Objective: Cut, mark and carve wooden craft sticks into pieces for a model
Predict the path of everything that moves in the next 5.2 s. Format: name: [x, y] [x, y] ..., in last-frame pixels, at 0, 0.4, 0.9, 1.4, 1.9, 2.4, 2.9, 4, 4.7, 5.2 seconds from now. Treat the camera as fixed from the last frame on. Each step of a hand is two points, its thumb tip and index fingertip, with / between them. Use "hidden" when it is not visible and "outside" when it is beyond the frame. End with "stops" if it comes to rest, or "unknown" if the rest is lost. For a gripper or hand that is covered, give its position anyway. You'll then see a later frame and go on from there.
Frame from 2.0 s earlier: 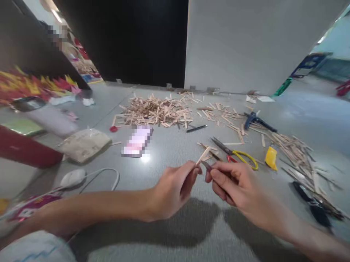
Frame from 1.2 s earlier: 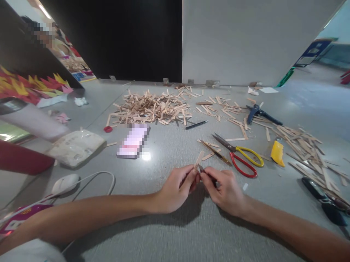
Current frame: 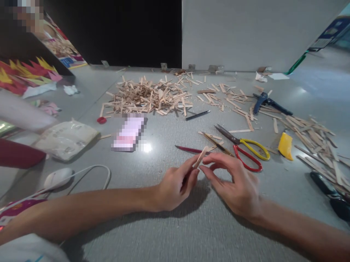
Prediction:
wooden craft stick: [200, 158] [199, 157] [201, 161] [201, 158] [198, 158] [196, 159] [198, 159] [193, 152] [203, 155] [205, 157]
maroon pen-style craft knife: [192, 150] [192, 150] [192, 150] [192, 150] [192, 150] [192, 150] [192, 150] [195, 146] [230, 157] [222, 174]
left hand: [197, 170]/[205, 154] [195, 174]/[204, 150] [192, 180]/[203, 154] [197, 176]/[204, 151] [195, 176]/[199, 155] [193, 175]/[198, 153] [196, 175]/[200, 153] [197, 162]/[195, 162] [198, 161]/[199, 171] [198, 162]/[200, 170]
right hand: [204, 165]/[206, 158] [202, 171]/[205, 157] [205, 163]/[212, 148] [204, 168]/[224, 156] [202, 177]/[225, 162] [200, 174]/[229, 162] [203, 163]/[217, 133] [207, 149]/[195, 143] [236, 165]/[236, 175] [226, 178]/[213, 164]

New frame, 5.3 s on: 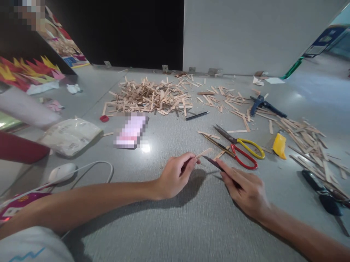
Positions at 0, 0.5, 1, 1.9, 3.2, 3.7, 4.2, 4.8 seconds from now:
wooden craft stick: [203, 154] [204, 154] [204, 154] [203, 155] [204, 155] [206, 156] [205, 157] [211, 168]
left hand: [198, 158]/[199, 167] [197, 159]/[199, 166] [197, 159]/[199, 167] [198, 159]/[198, 169] [199, 159]/[197, 170] [201, 159]/[200, 171] [201, 161]/[201, 173] [205, 171]/[203, 185]
right hand: [223, 173]/[213, 159] [224, 174]/[214, 158] [223, 174]/[214, 162] [224, 173]/[214, 162] [225, 175]/[214, 157] [225, 172]/[211, 162] [225, 172]/[210, 163] [225, 177]/[222, 172]

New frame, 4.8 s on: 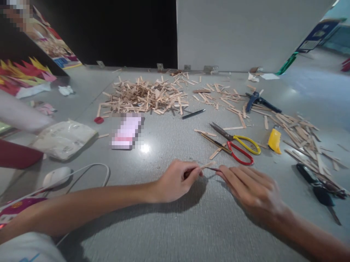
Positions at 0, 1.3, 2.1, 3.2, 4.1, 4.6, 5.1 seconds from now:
maroon pen-style craft knife: [217, 170] [224, 172] [226, 175] [220, 178] [227, 176] [220, 179] [222, 184]
left hand: [201, 169]/[200, 183] [199, 168]/[201, 178] [200, 171]/[199, 181] [203, 174]/[199, 187] [201, 173]/[193, 187] [201, 173]/[200, 185] [206, 172]/[197, 188]
right hand: [220, 174]/[218, 169] [221, 169]/[214, 169] [218, 170]/[210, 173] [220, 180]/[214, 181] [210, 172]/[207, 181] [206, 174]/[207, 187] [209, 177]/[210, 192]

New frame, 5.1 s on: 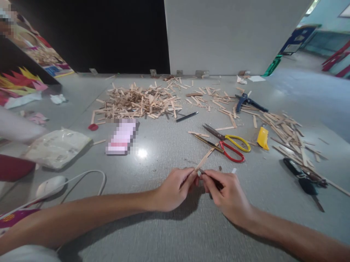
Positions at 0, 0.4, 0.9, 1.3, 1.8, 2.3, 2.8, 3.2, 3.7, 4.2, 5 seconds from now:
wooden craft stick: [201, 164] [201, 164] [200, 163] [196, 159] [203, 166] [204, 169] [205, 169] [203, 169] [202, 167] [200, 165] [200, 163]
maroon pen-style craft knife: [214, 181] [210, 181] [214, 180] [220, 173] [221, 174] [222, 176] [222, 176] [219, 176] [221, 175] [217, 177] [213, 177]
right hand: [203, 175]/[204, 190] [205, 179]/[198, 183] [201, 173]/[203, 188] [207, 168]/[208, 183] [208, 171]/[209, 186] [210, 173]/[202, 182] [209, 172]/[205, 183] [211, 173]/[208, 184] [204, 174]/[212, 189] [202, 170]/[204, 185] [198, 171]/[201, 186]

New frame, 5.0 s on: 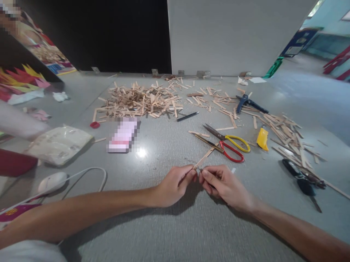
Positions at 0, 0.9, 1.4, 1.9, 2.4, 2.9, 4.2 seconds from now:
maroon pen-style craft knife: [213, 175] [210, 172] [217, 188] [216, 173] [215, 187] [217, 168] [214, 171]
right hand: [198, 169]/[201, 185] [207, 168]/[203, 179] [201, 167]/[202, 182] [204, 169]/[201, 181] [197, 165]/[200, 182] [205, 164]/[207, 180] [199, 166]/[203, 183]

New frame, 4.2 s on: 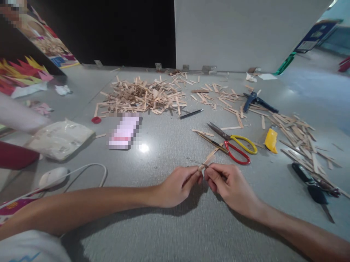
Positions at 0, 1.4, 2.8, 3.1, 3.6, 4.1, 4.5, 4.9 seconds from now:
wooden craft stick: [206, 161] [200, 158] [201, 164] [200, 165] [201, 165] [200, 165] [199, 166] [195, 153]
maroon pen-style craft knife: [218, 174] [225, 162] [211, 166] [209, 168] [208, 168] [210, 167] [210, 165] [212, 163]
left hand: [202, 172]/[196, 185] [202, 165]/[198, 175] [192, 162]/[189, 175] [193, 162]/[190, 177] [193, 163]/[189, 177] [193, 164]/[187, 176] [193, 164]/[188, 177] [189, 155]/[187, 168]
right hand: [202, 168]/[206, 186] [216, 158]/[208, 160] [220, 164]/[214, 171] [220, 164]/[214, 173] [220, 165]/[213, 173] [219, 167]/[213, 174] [219, 167]/[213, 174] [224, 165]/[218, 170]

